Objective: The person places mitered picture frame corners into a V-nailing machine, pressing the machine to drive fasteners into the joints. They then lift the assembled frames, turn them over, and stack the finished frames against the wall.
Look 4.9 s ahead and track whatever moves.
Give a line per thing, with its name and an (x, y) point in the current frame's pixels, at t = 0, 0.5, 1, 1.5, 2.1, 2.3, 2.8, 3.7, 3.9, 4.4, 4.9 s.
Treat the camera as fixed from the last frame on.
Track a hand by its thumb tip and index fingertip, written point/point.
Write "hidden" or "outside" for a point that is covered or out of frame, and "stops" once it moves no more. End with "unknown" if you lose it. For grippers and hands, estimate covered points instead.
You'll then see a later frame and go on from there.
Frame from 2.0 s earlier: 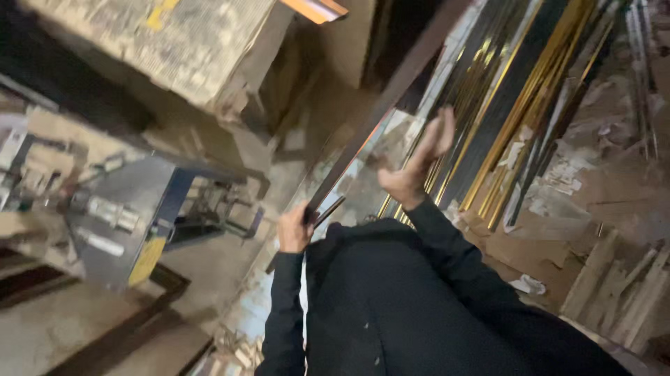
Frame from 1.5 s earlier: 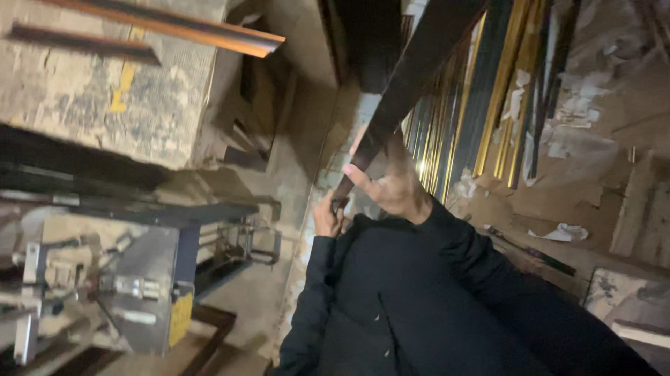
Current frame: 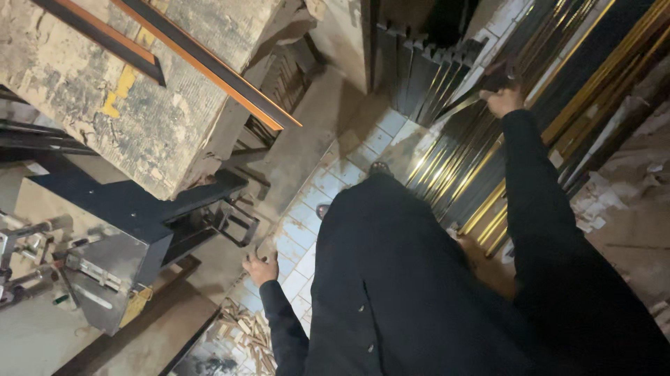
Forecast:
L-shaped dark frame half with orange trim: (473, 94) (463, 91) (450, 77) hidden hidden hidden hidden hidden hidden hidden hidden
short dark and orange mitered molding: (108, 37) (108, 37) (108, 37) (108, 37) (70, 9) (79, 17) (94, 141) outside outside outside (107, 350)
long dark and orange mitered molding: (188, 50) (188, 50) (188, 50) (188, 50) (125, 14) (145, 31) (127, 73) (101, 230) (128, 224) (104, 244) (175, 261)
left hand: (276, 242)/(250, 236) (276, 228)/(248, 220) (275, 216)/(247, 211) (165, 123)/(128, 118) (103, 26)/(37, 29) (100, 25)/(58, 32) (133, 174)/(111, 159) outside outside outside outside
right hand: (464, 83)/(481, 62) (458, 80)/(477, 52) (445, 82)/(486, 41) (294, 118)/(299, 73) (246, 119)/(249, 96) (272, 156)/(265, 144) (287, 179)/(283, 145) (157, 269)/(125, 248) (145, 264)/(107, 244) (167, 287)/(146, 265) (201, 284)/(175, 265)

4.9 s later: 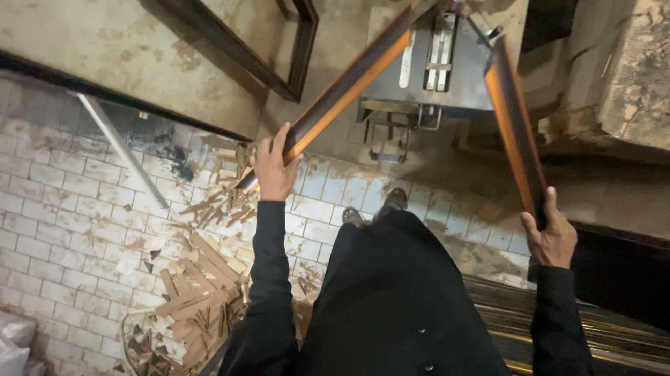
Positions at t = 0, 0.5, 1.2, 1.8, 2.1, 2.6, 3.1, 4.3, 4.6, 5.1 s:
short dark and orange mitered molding: (330, 101) (357, 94) (369, 68) (362, 79) (362, 78) (364, 92) stops
long dark and orange mitered molding: (527, 172) (559, 199) (574, 155) (563, 144) (555, 143) (555, 164) (551, 160) stops
left hand: (301, 161)/(287, 127) (346, 123)/(331, 89) (379, 76)/(369, 45) (421, 44)/(413, 13) (424, 41)/(413, 15) (421, 64)/(413, 36) stops
right hand: (521, 214)/(554, 186) (515, 168)/(536, 136) (504, 97)/(512, 66) (464, 47)/(483, 22) (462, 44)/(481, 23) (461, 69)/(479, 48) (459, 68)/(479, 48) (463, 71)/(480, 51) stops

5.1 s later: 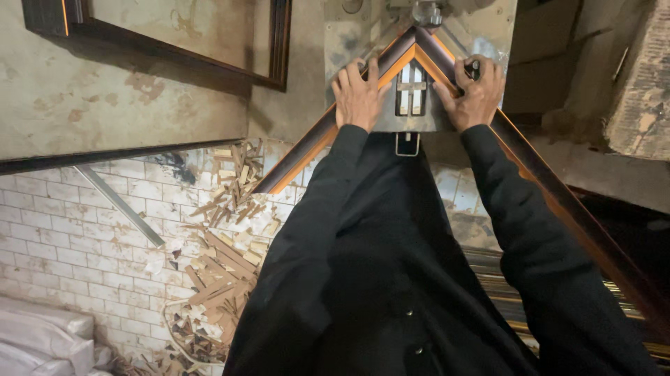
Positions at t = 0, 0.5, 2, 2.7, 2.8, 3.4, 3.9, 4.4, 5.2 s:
short dark and orange mitered molding: (333, 118) (333, 119) (336, 99) (344, 96) (342, 96) (343, 98) (343, 99) (342, 106) (359, 154)
long dark and orange mitered molding: (544, 183) (544, 177) (561, 165) (561, 173) (559, 170) (561, 174) (566, 175) (576, 193) (573, 253)
left hand: (387, 85)/(372, 58) (389, 86)/(372, 52) (399, 62)/(384, 29) (352, 108)/(327, 91) (351, 109)/(327, 92) (354, 110)/(328, 92) (355, 112)/(327, 93) (324, 154)/(303, 115) (325, 218)/(304, 178)
right hand: (437, 86)/(456, 67) (438, 87)/(458, 66) (444, 63)/(465, 30) (444, 67)/(464, 37) (444, 67)/(463, 40) (444, 64)/(465, 35) (443, 66)/(464, 38) (506, 148)/(558, 104) (582, 264)/(601, 252)

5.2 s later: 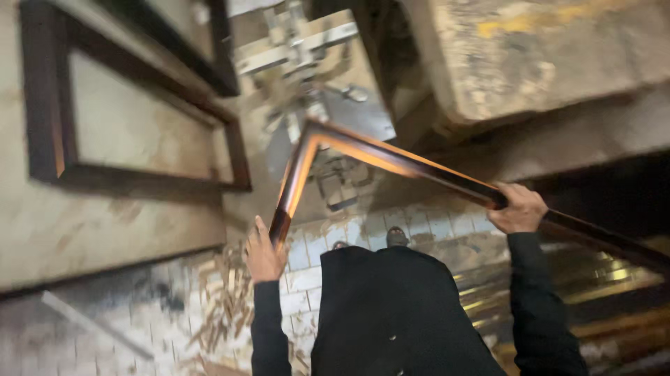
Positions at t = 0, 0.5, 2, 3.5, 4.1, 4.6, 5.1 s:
L-shaped dark frame half with orange trim: hidden hidden outside outside outside (668, 294) (511, 276)
short dark and orange mitered molding: (295, 183) (328, 235) (402, 308) (378, 345) (407, 359) (357, 375) outside
long dark and orange mitered molding: (482, 193) (541, 242) (484, 201) (471, 226) (443, 212) (431, 230) (378, 254)
left hand: (288, 245)/(258, 214) (403, 218)/(425, 199) (382, 282)/(376, 265) (390, 284)/(387, 271) (402, 279)/(390, 274) (368, 298)/(363, 292) outside/(310, 375)
right hand: (493, 199)/(496, 182) (485, 234)/(484, 220) outside outside outside outside (632, 313)/(628, 296)

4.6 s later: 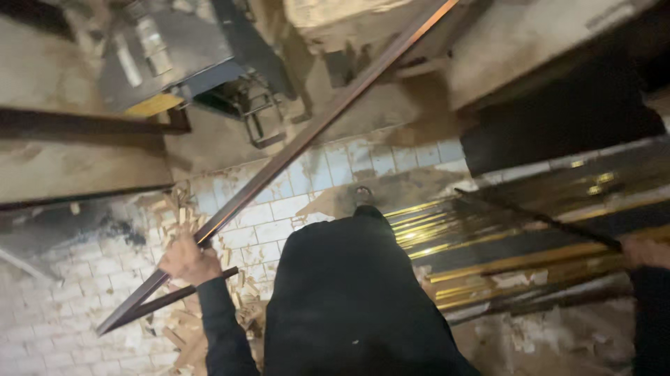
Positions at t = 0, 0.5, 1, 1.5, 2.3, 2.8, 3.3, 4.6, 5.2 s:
L-shaped dark frame half with orange trim: (550, 221) (396, 208) (268, 166) (142, 32) (78, 182) (200, 216) (250, 253) (271, 209) (277, 197)
short dark and orange mitered molding: (167, 301) outside outside outside outside outside outside (44, 350) (46, 338)
long dark and orange mitered molding: (281, 162) (228, 190) (94, 318) (8, 352) outside outside (14, 276) (93, 170) (95, 158)
left hand: (199, 232)/(186, 226) (180, 311)/(156, 302) outside outside outside outside outside (87, 222)/(58, 192) (115, 158)/(90, 111)
right hand: (613, 236)/(617, 240) (491, 241)/(495, 225) (379, 230)/(381, 219) (280, 200)/(286, 186) (73, 215)/(84, 185) (172, 140)/(198, 107) (310, 118)/(313, 111) (293, 65)/(304, 65) (297, 74)/(313, 63)

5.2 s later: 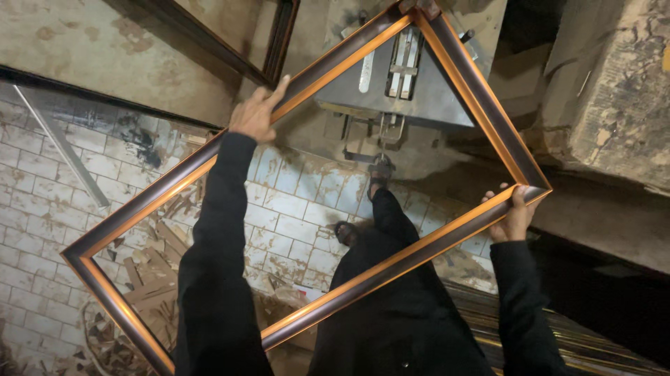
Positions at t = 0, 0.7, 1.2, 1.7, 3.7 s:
L-shaped dark frame half with orange trim: (403, 263) (403, 265) (405, 270) (408, 266) (424, 266)
short dark and orange mitered molding: (120, 315) (132, 307) (125, 308) (128, 305) hidden
left hand: (265, 130)/(284, 77) (304, 108)/(300, 68) (304, 109)/(302, 67) (316, 99)/(312, 59) unknown
right hand: (519, 179)/(531, 174) (519, 183)/(548, 180) (520, 183)/(549, 179) (519, 184)/(549, 181) (518, 188)/(541, 184)

